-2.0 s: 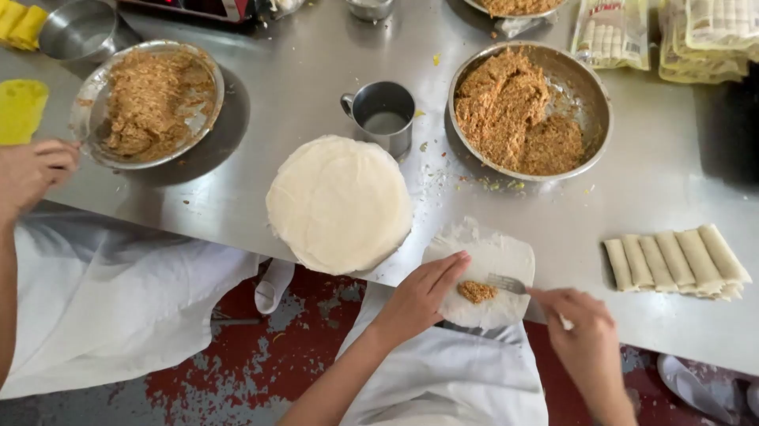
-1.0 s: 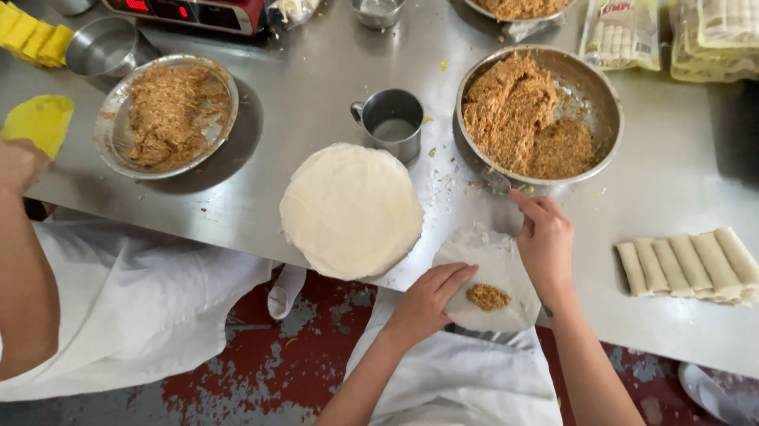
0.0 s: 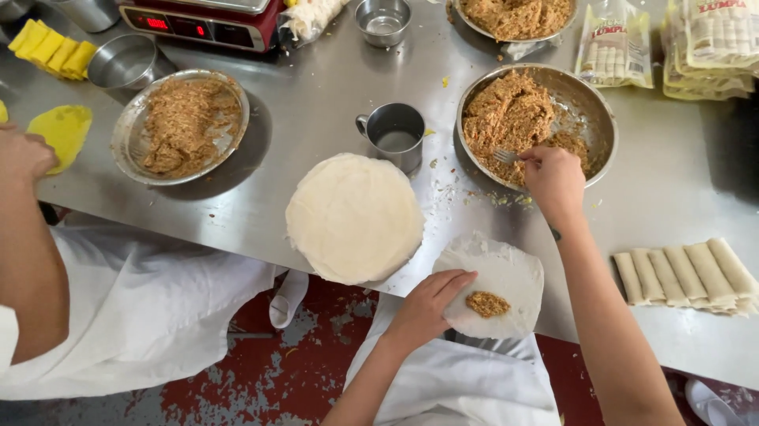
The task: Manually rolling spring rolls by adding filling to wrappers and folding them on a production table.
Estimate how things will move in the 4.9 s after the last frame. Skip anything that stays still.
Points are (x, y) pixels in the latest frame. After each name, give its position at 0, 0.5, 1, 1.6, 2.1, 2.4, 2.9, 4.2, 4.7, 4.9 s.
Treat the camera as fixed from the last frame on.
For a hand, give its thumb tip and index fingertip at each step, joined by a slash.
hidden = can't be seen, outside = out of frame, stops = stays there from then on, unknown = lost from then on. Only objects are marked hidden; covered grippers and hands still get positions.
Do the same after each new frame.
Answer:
metal fork: (517, 159) (538, 271) (517, 299) (527, 162) stops
white spring roll wrapper: (490, 286) (488, 287) (488, 290) (494, 282) (488, 276) (489, 276) (489, 276) (486, 270) (486, 261) (489, 264)
left hand: (473, 313)/(472, 279) (437, 311)/(471, 274) (436, 316)/(474, 275) (502, 308)/(495, 304) (492, 312)/(491, 278) (459, 282)/(466, 282) (468, 286)/(475, 279) (481, 299)/(483, 276) (479, 260)/(479, 254) (479, 274)/(482, 263)
right hand: (526, 167)/(518, 162) (545, 275)/(537, 268) (524, 303)/(518, 299) (538, 188)/(533, 163) (490, 304)/(492, 269) (525, 296)/(508, 287) (511, 289)/(512, 288) (490, 300)/(489, 280) (502, 265)/(501, 259) (495, 280)/(497, 267)

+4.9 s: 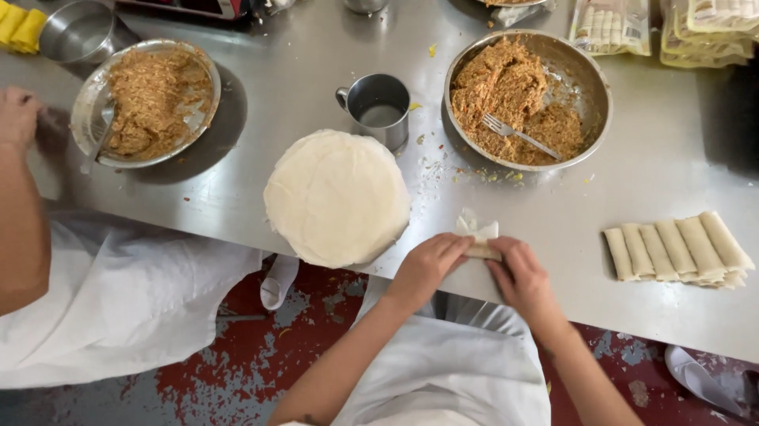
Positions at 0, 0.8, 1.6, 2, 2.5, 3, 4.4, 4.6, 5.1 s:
white spring roll wrapper: (479, 244) (479, 214) (489, 274) (510, 339) (664, 301) (662, 307) stops
white spring roll wrapper: hidden hidden hidden hidden hidden (341, 197) (457, 258) (455, 263) (480, 255)
left hand: (469, 254)/(472, 243) (470, 207)/(471, 201) (476, 281)/(485, 260) (495, 330)/(505, 325) (381, 236)/(379, 216) (372, 237)/(371, 235) (508, 312)/(498, 266) (509, 314)/(488, 283) (491, 301)/(459, 249)
right hand: (486, 260)/(487, 246) (497, 210)/(490, 204) (481, 289)/(487, 254) (513, 348)/(525, 290) (669, 319)/(730, 309) (494, 282)/(497, 261) (387, 142)/(380, 125) (335, 115)/(378, 143) (498, 217)/(485, 195)

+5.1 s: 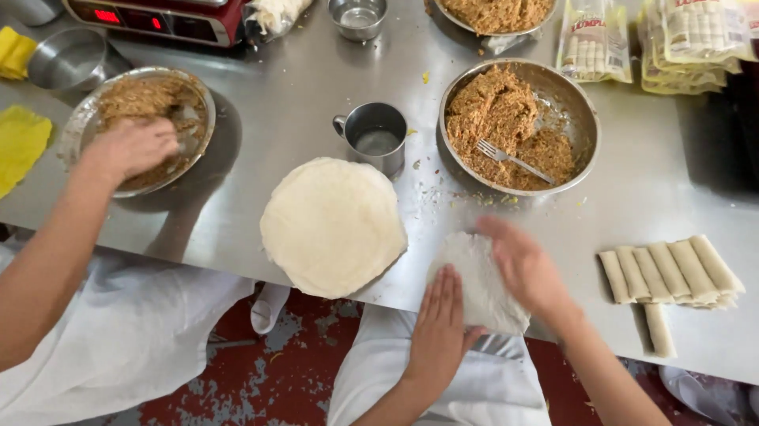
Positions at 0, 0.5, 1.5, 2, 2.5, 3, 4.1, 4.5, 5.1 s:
metal fork: (514, 160) (514, 160) (528, 188) (519, 193) (521, 318) (504, 297) (529, 160) stops
white spring roll wrapper: (478, 282) (487, 283) (492, 290) (489, 289) (485, 287) (484, 289) (482, 282) (480, 272) (478, 277)
left hand: (491, 327)/(458, 275) (481, 308)/(453, 273) (489, 304)/(476, 265) (480, 329)/(465, 279) (467, 332)/(468, 277) (462, 333)/(460, 275) (472, 321)/(478, 285) (451, 281)/(458, 275) (442, 286)/(414, 263)
right hand: (496, 245)/(482, 223) (508, 189)/(503, 187) (531, 190)/(526, 186) (529, 203)/(520, 189) (527, 322)/(520, 310) (512, 303)/(508, 299) (489, 315)/(482, 292) (512, 285)/(509, 281) (515, 291)/(540, 285)

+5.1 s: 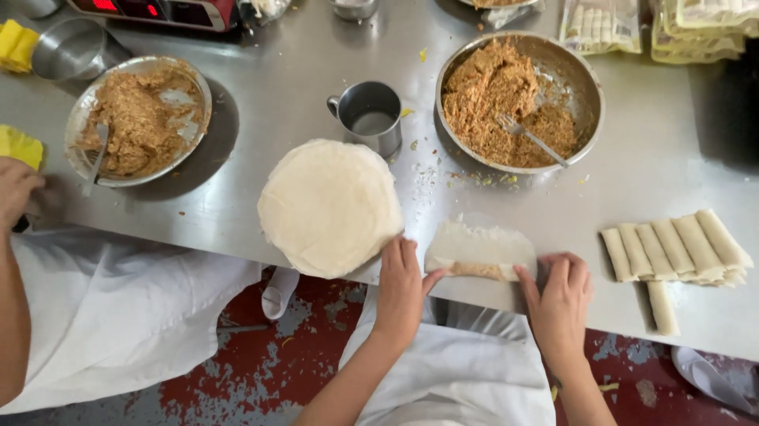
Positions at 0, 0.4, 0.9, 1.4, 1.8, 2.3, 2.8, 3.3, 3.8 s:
white spring roll wrapper: (480, 257) (482, 251) (478, 247) (477, 239) (482, 232) (480, 218) (486, 283) (507, 323) (658, 301)
left hand: (444, 266)/(415, 244) (470, 273)/(467, 259) (471, 275)/(472, 255) (472, 254)/(477, 241) (476, 224)/(483, 213) (480, 219)/(482, 213) (474, 281)/(476, 270) (490, 319)/(495, 304) (381, 247)/(370, 222)
right hand: (518, 271)/(545, 264) (498, 275)/(519, 263) (480, 273)/(479, 257) (480, 262)/(483, 249) (495, 224)/(491, 217) (489, 223)/(482, 212) (503, 281)/(498, 264) (507, 340)/(507, 294) (634, 311)/(696, 301)

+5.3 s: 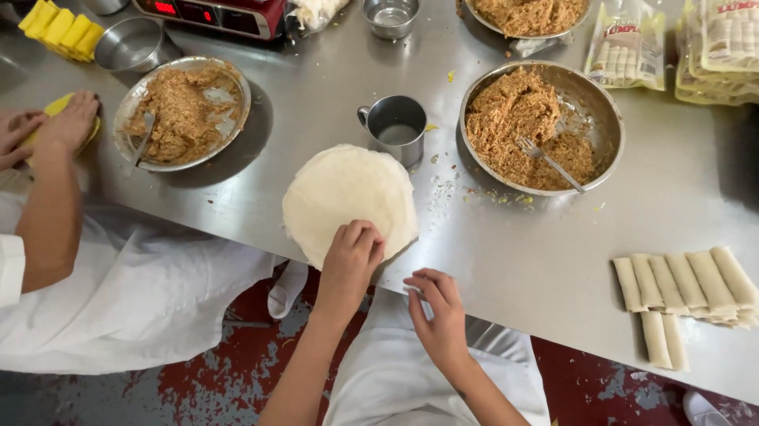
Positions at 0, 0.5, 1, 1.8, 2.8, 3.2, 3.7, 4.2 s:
white spring roll wrapper: (351, 207) (349, 205) (376, 223) (462, 267) (394, 250) (277, 297) (426, 297) (488, 282)
round white spring roll wrapper: (351, 205) (349, 202) (376, 220) (471, 249) (524, 295) (372, 217) (350, 207) (350, 207)
left hand: (381, 246)/(378, 249) (387, 245)/(375, 248) (416, 260)/(414, 262) (471, 276)/(486, 264) (329, 217)/(338, 214) (198, 287)/(210, 255) (360, 293)/(356, 248) (460, 259)/(443, 268)
right hand: (414, 292)/(405, 283) (392, 250)/(392, 246) (429, 264)/(439, 248) (515, 283)/(514, 277) (561, 276)/(564, 284) (428, 220)/(423, 227) (430, 305)/(441, 273) (530, 275)/(537, 247)

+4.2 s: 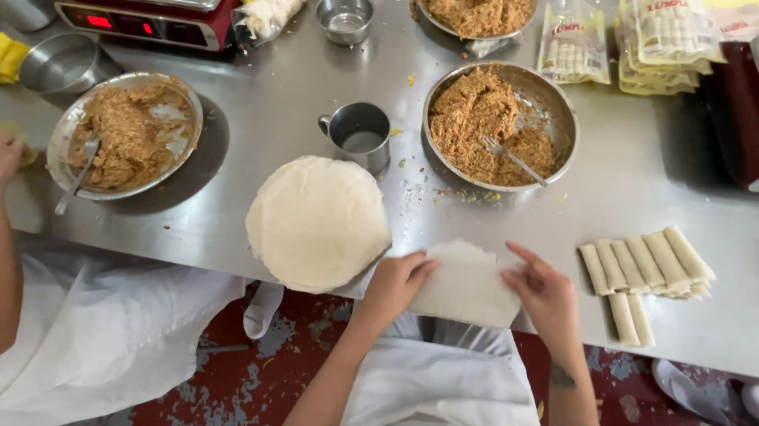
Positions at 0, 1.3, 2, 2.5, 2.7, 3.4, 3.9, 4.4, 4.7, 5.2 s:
metal fork: (514, 160) (514, 160) (509, 159) (493, 149) (495, 174) (489, 297) (484, 298) (484, 302) (490, 283) (513, 154)
white spring roll wrapper: (465, 285) (462, 280) (468, 281) (471, 278) (470, 276) (465, 277) (465, 279) (465, 281) (464, 283) (470, 259)
left hand: (436, 265)/(420, 275) (469, 322)/(444, 265) (476, 292)/(468, 253) (461, 278)/(453, 244) (460, 276)/(454, 244) (432, 322)/(432, 267) (438, 330)/(444, 273) (435, 330)/(442, 276) (436, 321)/(441, 277) (449, 261)/(450, 240)
right hand: (504, 274)/(508, 245) (480, 215)/(466, 204) (514, 161)/(521, 158) (503, 154)/(492, 156) (503, 183)/(486, 172) (520, 324)/(496, 306) (497, 303)/(490, 296) (491, 308)/(483, 299) (502, 290)/(498, 289) (504, 228)/(501, 206)

